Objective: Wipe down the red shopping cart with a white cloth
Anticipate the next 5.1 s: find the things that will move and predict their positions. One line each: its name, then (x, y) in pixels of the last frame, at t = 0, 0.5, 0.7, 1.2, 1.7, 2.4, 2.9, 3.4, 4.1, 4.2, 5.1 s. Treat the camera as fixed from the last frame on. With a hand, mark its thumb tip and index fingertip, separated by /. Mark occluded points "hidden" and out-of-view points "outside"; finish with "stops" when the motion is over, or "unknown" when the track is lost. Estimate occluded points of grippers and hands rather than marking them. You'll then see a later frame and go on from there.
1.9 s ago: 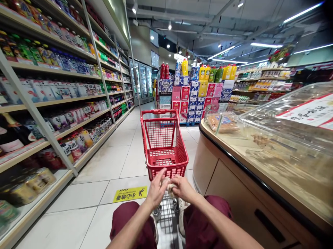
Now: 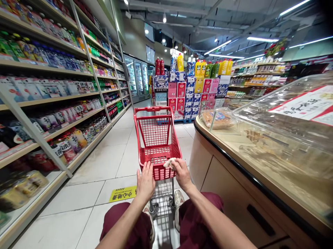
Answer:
white cloth: (169, 163) (173, 177) (169, 166) (173, 170) (164, 173) (151, 177) (166, 156) (148, 162) (169, 155) (172, 152) (170, 153)
left hand: (150, 179)/(152, 165) (149, 181)/(153, 166) (148, 180)/(153, 165) (146, 180)/(149, 165) (141, 177)/(146, 165) (138, 175)/(143, 161) (141, 176)/(147, 164) (142, 178)/(147, 165) (142, 180)/(147, 166) stops
right hand: (175, 171)/(171, 167) (174, 176)/(169, 175) (177, 173)/(172, 169) (175, 172)/(171, 173) unknown

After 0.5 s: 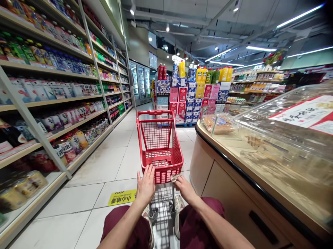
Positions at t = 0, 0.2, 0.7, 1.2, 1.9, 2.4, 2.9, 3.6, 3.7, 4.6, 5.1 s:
white cloth: (175, 178) (171, 167) (175, 172) (166, 175) (152, 179) (168, 158) (150, 163) (171, 156) (174, 153) (172, 155) (156, 160)
left hand: (150, 182)/(155, 167) (150, 181)/(154, 167) (147, 181)/(151, 166) (143, 178)/(148, 166) (140, 175)/(145, 162) (143, 176)/(148, 165) (144, 179)/(149, 166) (143, 181)/(149, 167) (144, 181)/(149, 166) (144, 182)/(149, 167) (143, 183)/(148, 167)
right hand: (176, 178)/(170, 176) (179, 174)/(174, 170) (176, 174)/(173, 174) unknown

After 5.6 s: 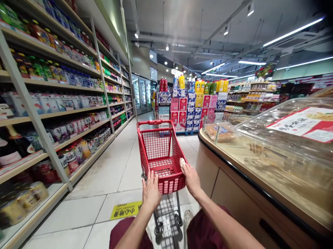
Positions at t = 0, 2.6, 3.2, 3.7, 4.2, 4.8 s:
red shopping cart: (162, 159) (160, 168) (158, 168) stops
white cloth: (182, 163) (177, 161) (167, 161) (185, 158) (174, 160) (145, 158)
left hand: (155, 195)/(158, 179) (169, 166)/(167, 167) (163, 169)/(164, 165) (152, 175)/(154, 163) (139, 174)/(139, 161) (138, 176)/(140, 161)
right hand: (181, 177)/(175, 170) (187, 169)/(182, 162) (182, 169)/(177, 162) (182, 164)/(179, 160) (170, 165)/(166, 162) (155, 168)/(151, 162)

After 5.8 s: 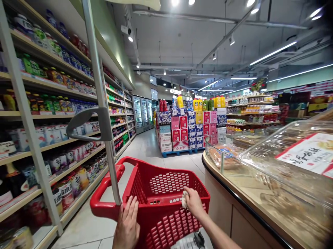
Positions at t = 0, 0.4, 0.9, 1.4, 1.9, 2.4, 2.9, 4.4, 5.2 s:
red shopping cart: (157, 206) (158, 205) (160, 204) (161, 205) (164, 204) (165, 206) (165, 203) (164, 201) (166, 205)
white cloth: (184, 200) (188, 199) (201, 195) (188, 203) (196, 199) (153, 199) (189, 198) (196, 198) (193, 198)
left hand: (136, 220)/(140, 199) (139, 220)/(141, 200) (159, 221)/(160, 201) (152, 222)/(156, 200) (144, 221)/(145, 199) (140, 221)/(145, 200) (149, 220)/(152, 198) (167, 218)/(170, 199) (153, 220)/(156, 200)
right hand: (186, 193)/(182, 188) (192, 201)/(186, 195) (201, 201)/(194, 192) (201, 202)/(193, 194) (194, 203)/(186, 194) (165, 208)/(159, 197) (189, 204)/(182, 194) (207, 203)/(198, 192) (194, 204)/(187, 194)

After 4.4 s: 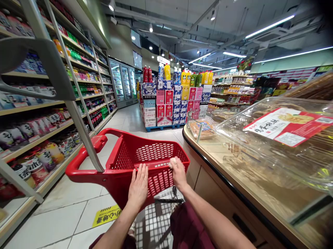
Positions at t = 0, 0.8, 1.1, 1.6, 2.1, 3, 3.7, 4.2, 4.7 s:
red shopping cart: (140, 169) (141, 173) (141, 174) (141, 178) (140, 178) (134, 175) (140, 174) (139, 170) (140, 167)
white cloth: (171, 165) (169, 164) (144, 168) (136, 171) (116, 152) (64, 112) (158, 165) (156, 163) (179, 159)
left hand: (143, 182)/(147, 167) (128, 186)/(132, 170) (119, 189)/(123, 171) (87, 194)/(91, 172) (84, 192)/(90, 172) (75, 197)/(83, 173) (118, 184)/(122, 168) (135, 180)/(138, 166) (136, 179)/(141, 166)
right hand: (180, 167)/(173, 159) (169, 169)/(163, 162) (153, 174)/(146, 166) (131, 178)/(125, 168) (121, 157)/(113, 148) (83, 143)/(60, 139) (154, 169)/(149, 164) (164, 166)/(158, 162) (176, 165)/(172, 159)

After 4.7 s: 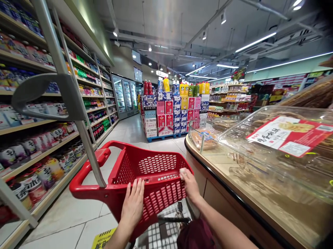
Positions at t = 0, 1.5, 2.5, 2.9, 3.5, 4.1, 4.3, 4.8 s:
white cloth: (183, 173) (172, 175) (178, 173) (184, 173) (187, 172) (185, 172) (165, 177) (170, 176)
left hand: (139, 198)/(144, 182) (140, 198)/(144, 180) (140, 199)/(146, 182) (140, 199)/(146, 182) (139, 198)/(145, 182) (141, 198)/(145, 182) (138, 198)/(143, 182) (130, 201)/(132, 182)
right hand: (181, 179)/(175, 173) (181, 181)/(174, 174) (178, 182)/(170, 174) (182, 182)/(176, 173) (184, 181)/(178, 172) (182, 181)/(176, 173) (176, 184)/(167, 177) (170, 184)/(163, 175)

